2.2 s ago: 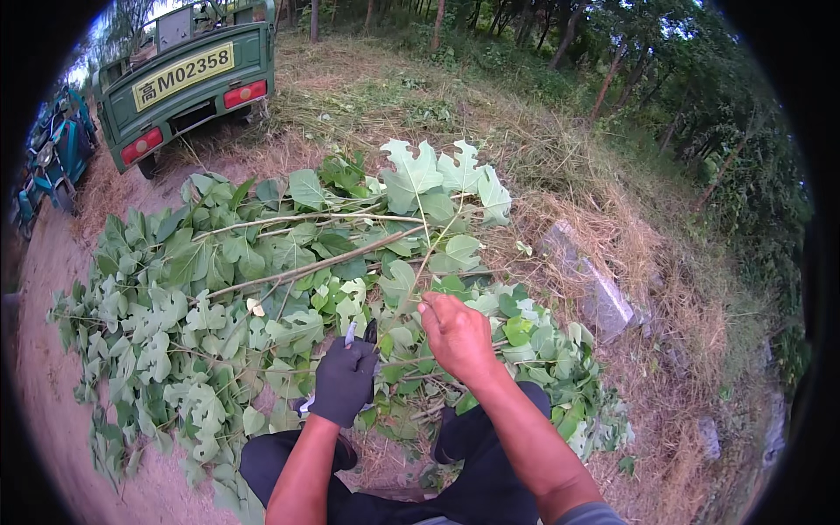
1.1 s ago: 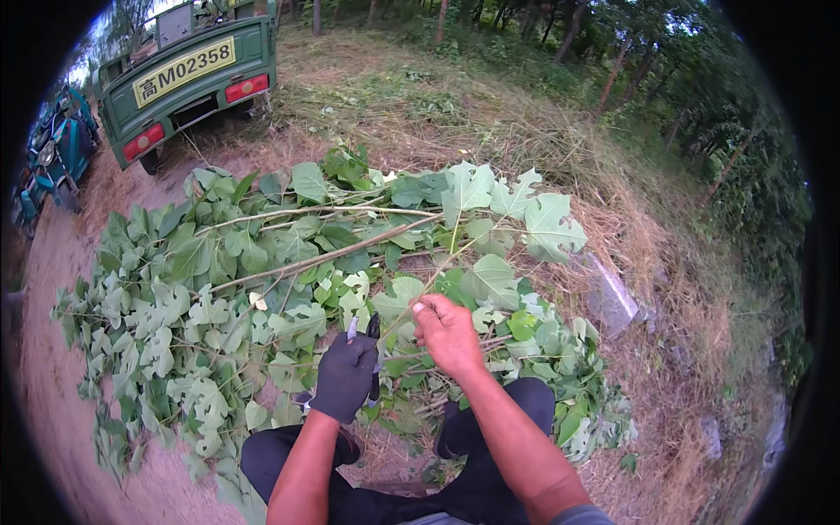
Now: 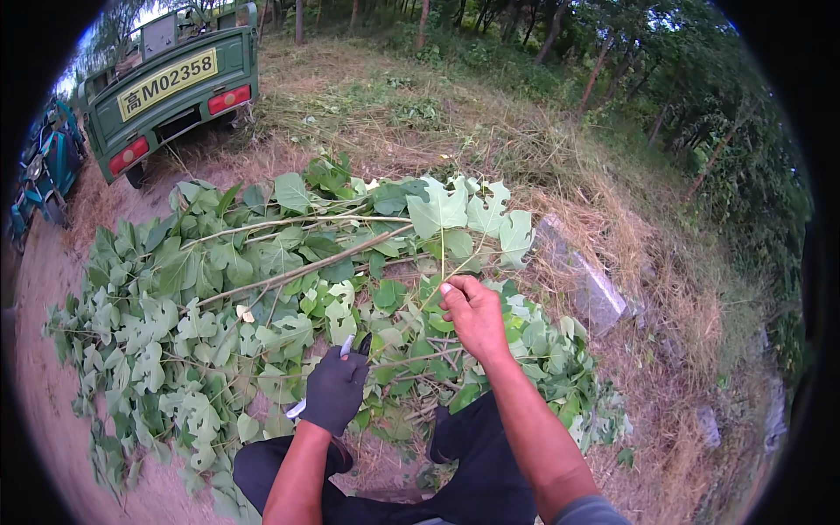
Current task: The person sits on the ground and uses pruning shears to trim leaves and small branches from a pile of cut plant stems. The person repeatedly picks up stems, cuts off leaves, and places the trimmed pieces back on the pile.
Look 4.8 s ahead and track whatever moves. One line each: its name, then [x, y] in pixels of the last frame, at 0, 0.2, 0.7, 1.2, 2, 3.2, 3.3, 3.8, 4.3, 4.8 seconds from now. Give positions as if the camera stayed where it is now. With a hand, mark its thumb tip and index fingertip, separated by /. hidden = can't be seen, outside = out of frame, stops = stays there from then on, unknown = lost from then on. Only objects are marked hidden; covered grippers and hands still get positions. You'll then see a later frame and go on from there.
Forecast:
right hand: [446, 288]/[442, 286] [445, 288]/[444, 287] [452, 283]/[451, 290] [448, 295]/[451, 292] [521, 307]/[527, 297] [490, 278]/[497, 262] [493, 276]/[502, 251] [485, 292]/[488, 289] [486, 290]/[487, 290] [496, 298]/[493, 294]

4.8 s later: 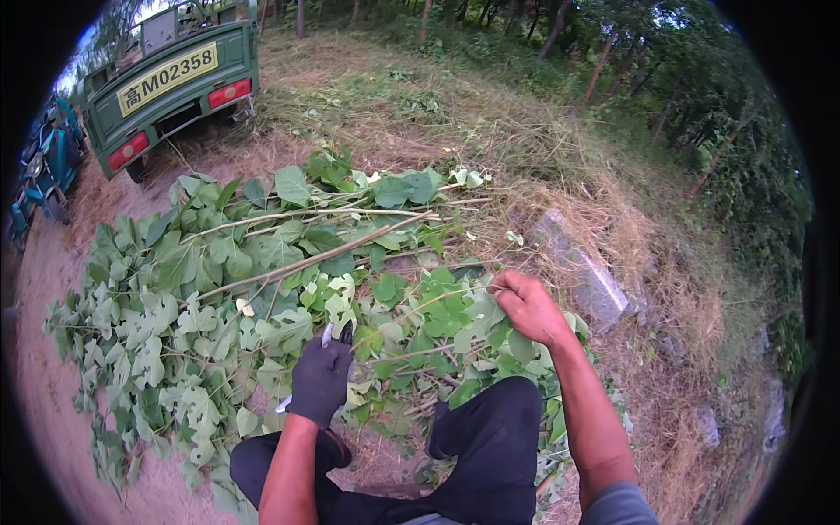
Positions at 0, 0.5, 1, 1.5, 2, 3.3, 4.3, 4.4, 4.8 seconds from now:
pruning shears: [335, 345] [329, 341] [335, 342] [336, 343] [314, 338] [349, 348] [430, 332] [433, 335] [430, 357]
thin leafy stem: [420, 307] [420, 314] [426, 322] [423, 322] [386, 285] [315, 259] [369, 267] [377, 281] [386, 330]
left hand: [348, 357]/[346, 356] [344, 354]/[343, 349] [348, 357]/[346, 352] [350, 358]/[349, 355] [327, 353]/[326, 349] [324, 339]/[332, 334] [298, 334]/[298, 325] [301, 341]/[301, 331] [310, 369]/[311, 362]
right hand: [497, 295]/[493, 291] [509, 304]/[502, 309] [509, 309]/[513, 307] [509, 292]/[508, 294] [553, 269]/[548, 274] [379, 399]/[382, 396] [424, 391]/[415, 363] [427, 395]/[417, 364] [426, 407]/[424, 392]

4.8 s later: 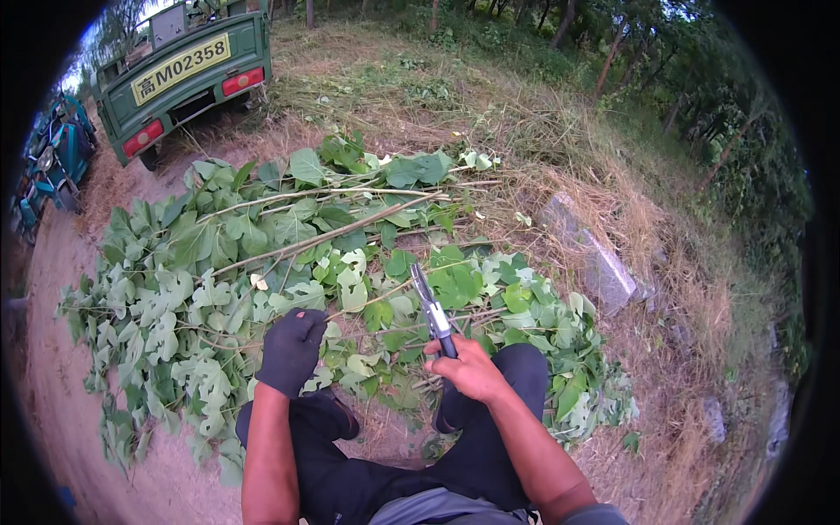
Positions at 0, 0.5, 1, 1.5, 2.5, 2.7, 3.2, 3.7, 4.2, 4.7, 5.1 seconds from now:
pruning shears: [436, 316] [432, 326] [437, 325] [431, 332] [406, 338] [436, 324] [455, 318] [426, 338] [412, 333] [423, 327] [430, 323]
thin leafy stem: [394, 289] [400, 307] [404, 309] [389, 293] [380, 315] [387, 306] [379, 306] [349, 295] [362, 299] [371, 304] [378, 301]
left hand: [320, 325]/[321, 319] [335, 337]/[335, 332] [346, 335]/[347, 332] [343, 325]/[343, 320] [360, 335]/[355, 323] [338, 316]/[329, 306] [291, 294]/[309, 299] [288, 292]/[308, 295] [301, 295]/[318, 298] stops
right hand: [430, 365]/[430, 351] [430, 369]/[446, 362] [434, 367]/[445, 359] [433, 377]/[441, 365] [410, 379]/[418, 368] [434, 366]/[443, 358] [454, 357]/[463, 350] [431, 382]/[432, 359] [412, 381]/[412, 363] [422, 368]/[429, 360] [430, 362]/[440, 353]

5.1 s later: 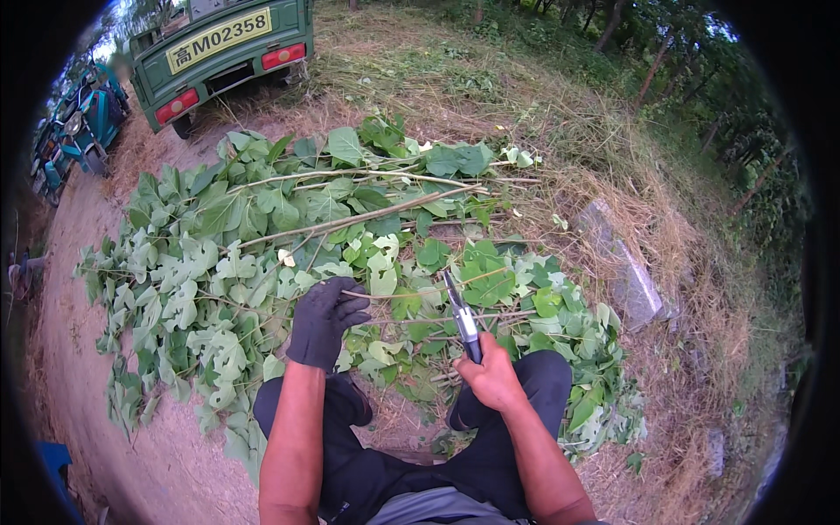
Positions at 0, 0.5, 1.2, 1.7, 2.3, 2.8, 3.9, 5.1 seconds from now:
pruning shears: [463, 320] [466, 318] [458, 325] [424, 329] [438, 324] [492, 293] [498, 263] [493, 265]
thin leafy stem: [413, 293] [421, 292] [394, 281] [366, 291] [391, 297] [370, 293] hidden hidden
long leafy branch: [269, 314] [269, 314] [269, 314] [269, 314] [269, 314] [269, 314] [269, 314] [373, 277]
left hand: [335, 279]/[350, 283] [342, 281]/[355, 286] [337, 276]/[350, 276] [348, 281]/[360, 280] [368, 286]/[378, 287] [383, 294]/[383, 300] [387, 319]/[389, 326] [358, 318]/[363, 320]
right hand: [459, 361]/[469, 353] [459, 361]/[467, 352] [456, 370]/[464, 355] [422, 381]/[421, 361] [437, 367]/[448, 359] [484, 330]/[489, 325] [487, 296]/[493, 293] [481, 298]/[487, 295]

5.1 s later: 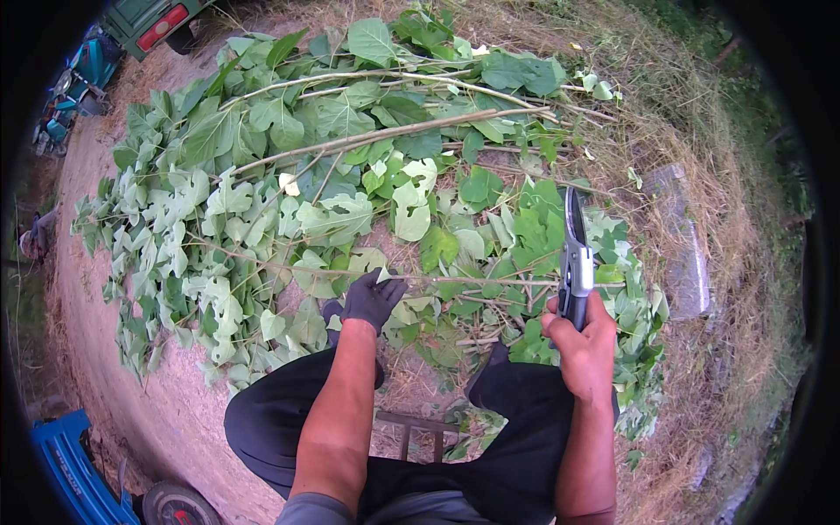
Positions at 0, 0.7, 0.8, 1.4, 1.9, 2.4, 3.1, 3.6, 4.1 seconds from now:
pruning shears: [577, 266] [572, 260] [570, 257] [579, 259] [593, 268] [589, 270] [526, 306] [418, 332] [405, 322]
long leafy branch: [387, 277] [390, 283] [384, 281] [317, 313] [221, 291] [235, 268] [309, 231] [372, 246] [370, 223]
leafy side shoot: hidden hidden hidden [212, 341] [143, 347] [129, 364] [137, 349] [165, 318] [168, 314]
left hand: [375, 270]/[382, 269] [365, 272]/[364, 253] [355, 269]/[357, 251] [373, 265]/[378, 251] [335, 252]/[337, 223] [202, 250]/[230, 229] [264, 246]/[282, 216] [304, 260]/[323, 227] [316, 262]/[333, 226]
right hand: [550, 316]/[559, 307] [547, 312]/[556, 301] [546, 311]/[554, 299] [556, 307]/[560, 292] [578, 300]/[570, 283] [576, 291]/[570, 285] [517, 366]/[508, 332] [430, 405]/[435, 371] [421, 394]/[434, 367]

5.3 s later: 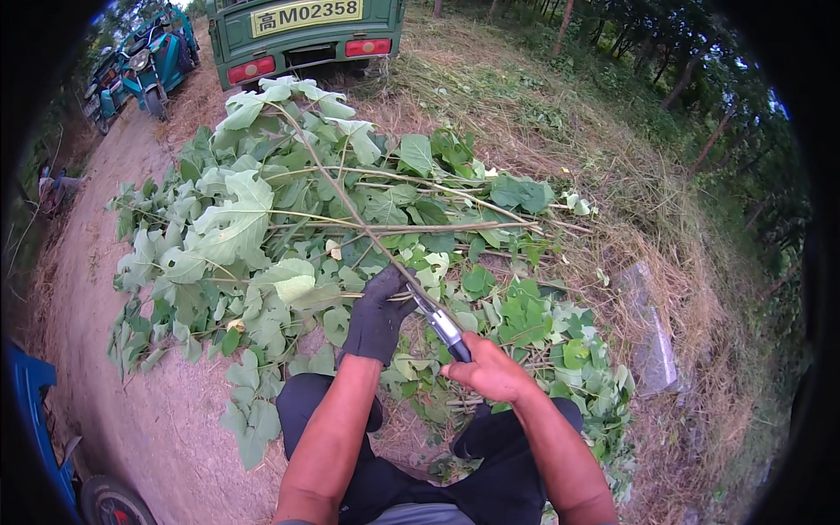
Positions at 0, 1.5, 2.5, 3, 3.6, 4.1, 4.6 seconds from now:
pruning shears: [444, 325] [508, 349] [563, 349] [573, 352] [587, 363] [570, 355] [587, 344]
long leafy branch: [409, 278] [389, 350] stops
leafy side shoot: [262, 282] [428, 199] [522, 261] [528, 256] [564, 273] [536, 256] [502, 283]
left hand: [390, 280]/[401, 267] [395, 286]/[399, 288] [426, 316]/[427, 320] [436, 306]/[434, 310] [462, 323]/[479, 317] [434, 301]/[428, 313] [387, 325]/[384, 331]
right hand: [447, 369]/[458, 359] [494, 386]/[497, 385] [547, 372]/[533, 371] [559, 374]/[545, 378] [575, 379]/[558, 376] [554, 385]/[541, 374] [570, 381]/[564, 369]

